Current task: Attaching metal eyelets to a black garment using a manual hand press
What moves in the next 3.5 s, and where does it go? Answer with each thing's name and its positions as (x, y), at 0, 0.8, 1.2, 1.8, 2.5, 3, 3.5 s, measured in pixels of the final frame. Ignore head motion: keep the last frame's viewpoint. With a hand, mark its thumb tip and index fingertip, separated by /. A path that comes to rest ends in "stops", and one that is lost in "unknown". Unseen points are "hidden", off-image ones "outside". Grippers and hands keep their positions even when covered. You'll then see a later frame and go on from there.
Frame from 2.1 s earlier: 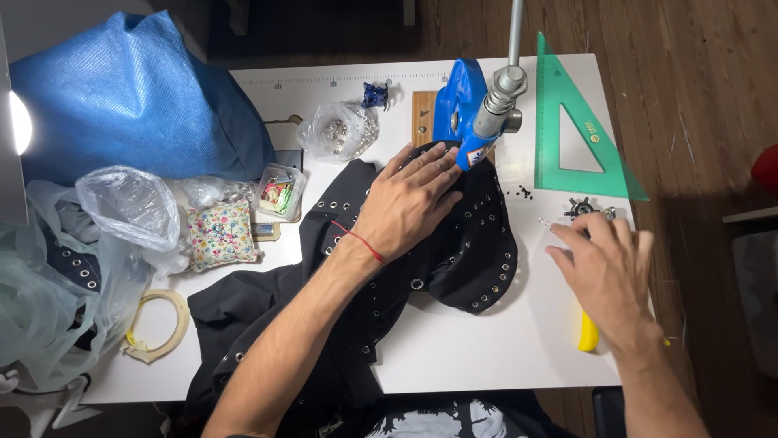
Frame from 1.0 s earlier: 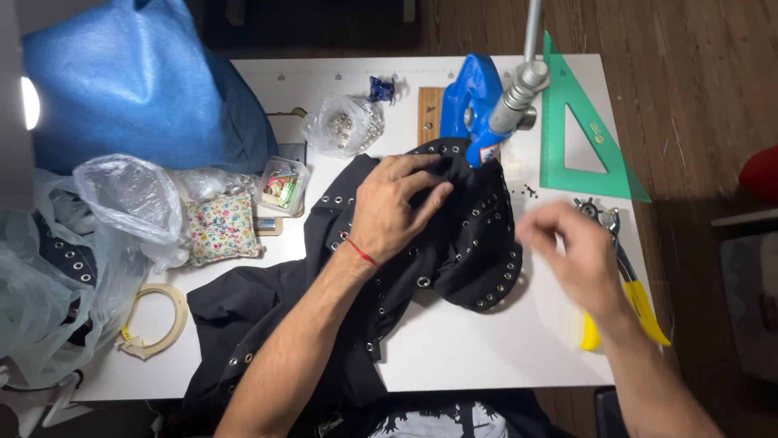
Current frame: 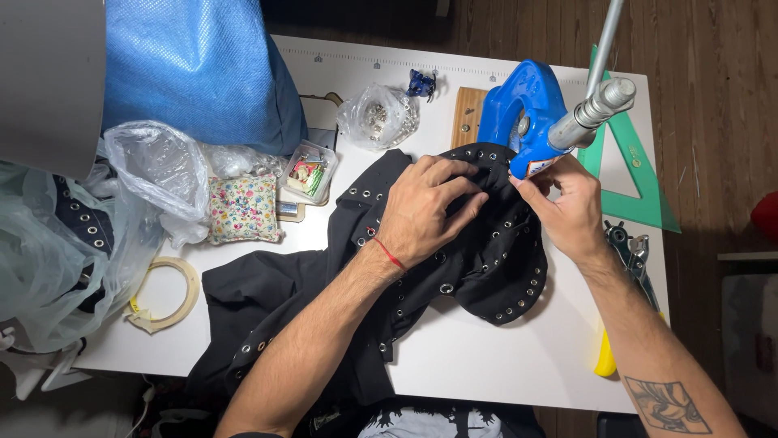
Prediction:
left hand: (482, 195)/(473, 194) (482, 196)/(473, 194) (487, 203)/(481, 194) (503, 212)/(507, 183) (501, 208)/(508, 174) (503, 209)/(505, 187) (502, 207)/(507, 191)

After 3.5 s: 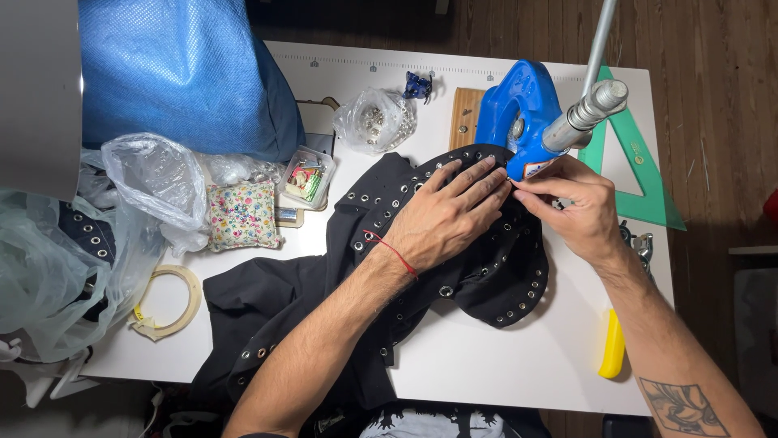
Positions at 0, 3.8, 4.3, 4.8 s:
metal press lever with blue grip: (603, 30) hidden (657, 214) (615, 12)
left hand: (500, 210)/(505, 193) (503, 223)/(507, 190) (508, 230)/(511, 191) (508, 227)/(511, 190)

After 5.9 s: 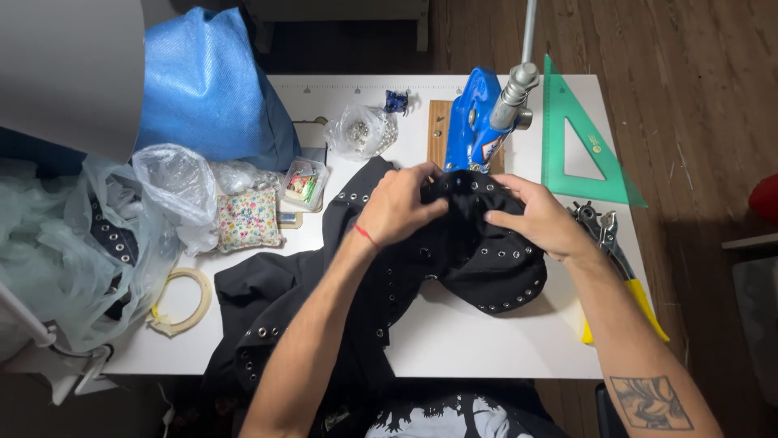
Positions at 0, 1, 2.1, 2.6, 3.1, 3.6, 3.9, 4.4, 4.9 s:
black garment with metal eyelets: (389, 268) (374, 307) (373, 303) (371, 302) (371, 301) (336, 303) (345, 304) (356, 309) (352, 314)
small silver eyelet: hidden hidden hidden hidden hidden (364, 137) (368, 170) (380, 376) (353, 388)
left hand: (446, 204)/(440, 181) (332, 356)/(396, 333) (396, 379)/(398, 340) (369, 411)/(362, 364) (311, 391)/(334, 358) (304, 374)/(333, 332) (306, 387)/(337, 348) (316, 397)/(353, 363) (314, 415)/(346, 373)
right hand: (479, 217)/(480, 182) (451, 420)/(433, 420) (459, 415)/(457, 415) (497, 271)/(495, 250) (374, 137)/(361, 138) (373, 133)/(370, 133) (369, 168)/(372, 167) (388, 379)/(389, 374) (354, 390)/(355, 386)

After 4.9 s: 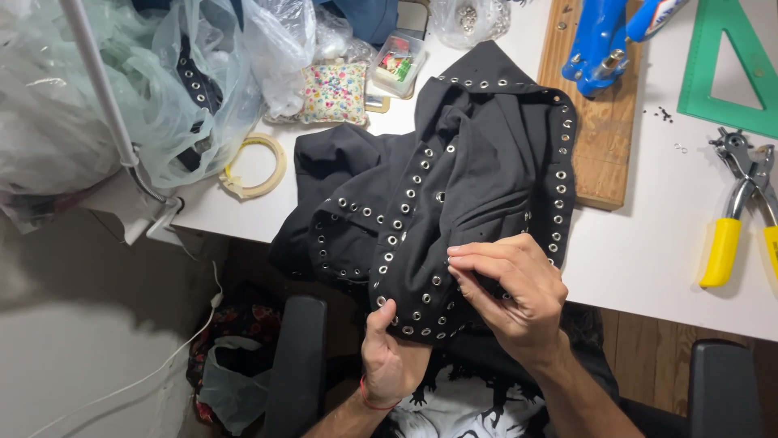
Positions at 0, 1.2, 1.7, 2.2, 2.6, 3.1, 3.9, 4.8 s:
black garment with metal eyelets: (444, 201) (443, 198) (469, 191) (501, 187) (499, 178) (500, 154) (507, 140) (503, 152)
left hand: (388, 299)/(427, 263) (439, 355)/(438, 295) (508, 312)/(498, 292) (607, 291)/(622, 197) (581, 141)/(567, 121) (559, 34)/(541, 38) (551, 14)/(538, 19) (612, 74)/(612, 52)
right hand: (452, 265)/(455, 261) (463, 268)/(455, 256) (519, 310)/(498, 245) (580, 222)/(564, 196) (612, 179)/(606, 173) (616, 88)/(614, 91) (620, 54)/(619, 41) (611, 67)/(610, 53)

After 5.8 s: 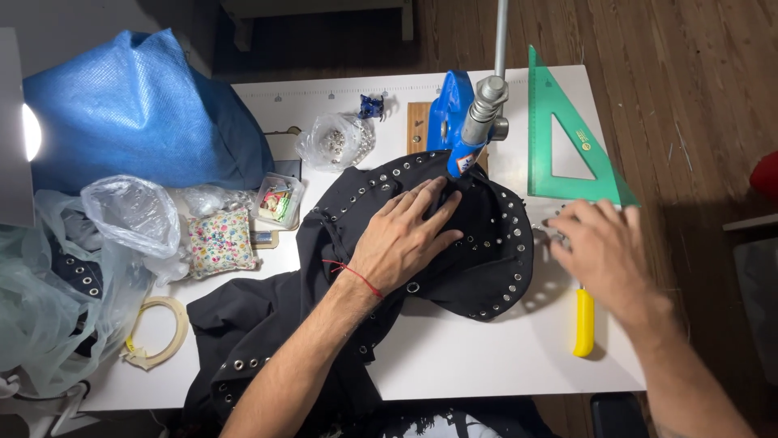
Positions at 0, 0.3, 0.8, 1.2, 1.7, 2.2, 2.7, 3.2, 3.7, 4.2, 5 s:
small metal washer: hidden hidden hidden (506, 273) (457, 177) (452, 176) (450, 175) (450, 176) hidden hidden hidden
left hand: (459, 233)/(457, 194) (461, 241)/(453, 200) (463, 184)/(438, 176) (454, 187)/(446, 171) (452, 185)/(447, 168) (451, 185)/(446, 168) (452, 189)/(443, 172) (446, 187)/(442, 179) stops
right hand: (548, 247)/(546, 222) (540, 293)/(541, 278) (488, 395)/(486, 386) (512, 272)/(508, 273) (462, 173)/(468, 167) (462, 175)/(468, 170) (460, 175)/(466, 172) (462, 178)/(470, 176) (460, 182)/(465, 174) (469, 184)/(472, 170) (461, 167)/(458, 156)

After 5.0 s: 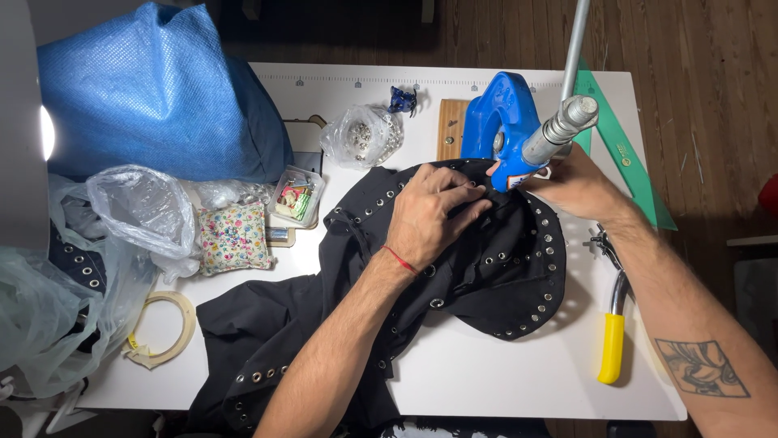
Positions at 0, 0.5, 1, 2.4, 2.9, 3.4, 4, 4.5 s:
black garment with metal eyelets: (396, 292) (401, 283) (401, 276) (395, 292) (392, 293) (406, 274) (444, 263) (444, 265)
left hand: (485, 200)/(478, 195) (487, 209)/(475, 200) (485, 208)/(475, 195) (481, 208)/(475, 201) (486, 206)/(488, 193) (498, 211)/(496, 205) (498, 219)/(511, 201) (511, 219)/(513, 200)
right hand: (502, 183)/(502, 171) (515, 164)/(483, 169) (480, 185)/(471, 186) (502, 195)/(509, 187) (505, 197)/(510, 188) (501, 196)/(504, 183) (500, 192)/(503, 187) (507, 193)/(507, 189)

